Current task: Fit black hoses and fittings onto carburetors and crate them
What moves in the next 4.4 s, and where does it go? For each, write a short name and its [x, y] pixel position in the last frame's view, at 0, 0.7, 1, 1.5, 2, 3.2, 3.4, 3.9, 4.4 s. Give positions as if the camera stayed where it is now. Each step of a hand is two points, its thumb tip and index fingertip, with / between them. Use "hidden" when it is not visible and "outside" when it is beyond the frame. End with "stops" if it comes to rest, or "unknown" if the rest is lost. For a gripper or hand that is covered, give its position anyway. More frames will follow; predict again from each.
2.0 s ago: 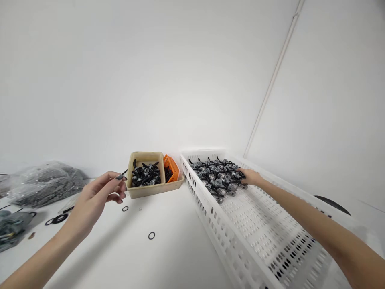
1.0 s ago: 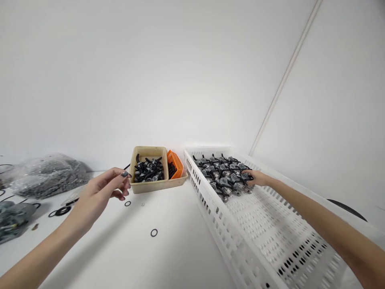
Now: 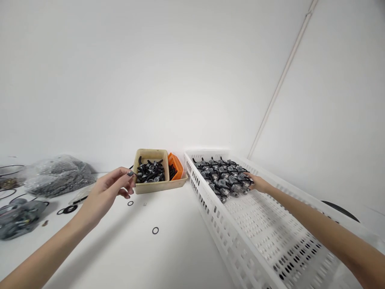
grey metal carburetor body: hidden hidden outside outside outside outside outside outside [135, 228]
left hand: [134, 173]/[132, 182] [126, 170]/[125, 180] [128, 174]/[127, 181] [107, 172]/[92, 191] [85, 168]/[68, 189] outside outside [14, 246]/outside [140, 216]/[121, 226]
right hand: [251, 187]/[243, 173] [250, 185]/[246, 172] [223, 148]/[220, 140] [108, 125]/[123, 140] [154, 162]/[161, 174] [170, 160]/[176, 169] stops

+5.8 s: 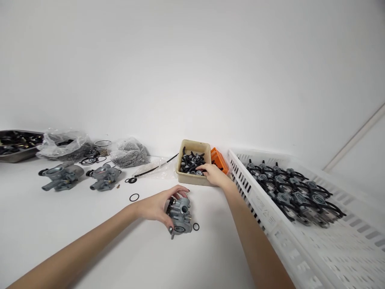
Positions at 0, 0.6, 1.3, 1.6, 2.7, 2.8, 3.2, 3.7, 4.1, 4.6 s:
grey metal carburetor body: [181, 215] [180, 216] [181, 215] [180, 215] [180, 216] [180, 216] [181, 214] [175, 196] [172, 194] [171, 193]
metal cap with curved black rubber elbow: hidden hidden [200, 170] [198, 162] [205, 151] [206, 151] [207, 148] [191, 153] [179, 165] [177, 167]
left hand: [174, 232]/[190, 193] [168, 242]/[189, 190] [171, 240]/[190, 198] [172, 239]/[190, 199] [167, 247]/[192, 196] [170, 244]/[191, 197] [178, 228]/[189, 198] [176, 189]/[178, 183] [171, 186]/[173, 179] [171, 186]/[171, 179]
right hand: [204, 172]/[195, 170] [207, 173]/[196, 172] [203, 167]/[196, 166] [201, 161]/[197, 157] [204, 147]/[202, 142] [205, 146]/[203, 142] [203, 148]/[203, 142] [190, 157]/[185, 155] [178, 168]/[174, 166] [177, 170]/[174, 168]

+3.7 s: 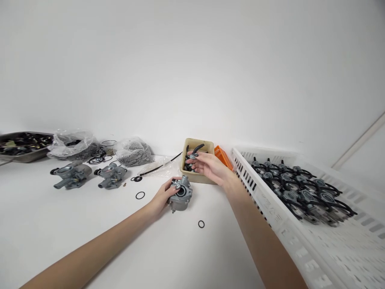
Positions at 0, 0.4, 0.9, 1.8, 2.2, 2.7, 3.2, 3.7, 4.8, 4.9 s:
metal cap with curved black rubber elbow: [196, 151] [183, 164] [182, 165] stops
left hand: [181, 187]/[183, 181] [176, 184]/[177, 177] [176, 184]/[176, 178] [175, 185]/[176, 178] stops
right hand: [195, 156]/[189, 153] [183, 166]/[178, 164] [181, 168]/[178, 167] [181, 169]/[180, 168] [181, 169]/[180, 169] [183, 169]/[181, 168] [181, 170]/[180, 169] [181, 171]/[180, 170] stops

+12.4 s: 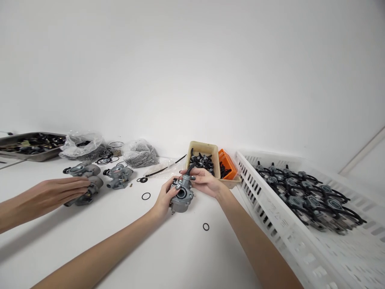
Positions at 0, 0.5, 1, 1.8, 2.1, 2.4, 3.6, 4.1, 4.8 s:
grey metal carburetor body: hidden [181, 193] [202, 175] [188, 186] [192, 189] [195, 186] [193, 181] stops
metal cap with curved black rubber elbow: [189, 170] [193, 165] [239, 147] [215, 147] [220, 146] [221, 145] [214, 139] stops
right hand: [192, 179]/[183, 172] [192, 178]/[185, 170] [232, 157]/[220, 148] [210, 159]/[197, 149] [213, 160]/[202, 151] [211, 157]/[206, 148] [214, 150]/[206, 143] [209, 151]/[200, 144] [218, 151]/[205, 146]

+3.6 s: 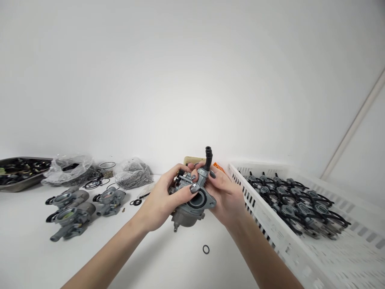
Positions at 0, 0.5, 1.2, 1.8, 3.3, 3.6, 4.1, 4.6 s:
left hand: [200, 186]/[192, 181] [202, 188]/[195, 178] [201, 187]/[192, 183] [201, 188]/[191, 182] [199, 193]/[193, 179] [200, 192]/[197, 178] [201, 194]/[194, 184] [202, 195]/[194, 180]
right hand: [208, 173]/[200, 167] [203, 174]/[195, 167] [212, 173]/[200, 170] [208, 173]/[196, 165] [212, 176]/[204, 172] [210, 177]/[205, 172] [202, 181]/[194, 171] [206, 179]/[199, 175]

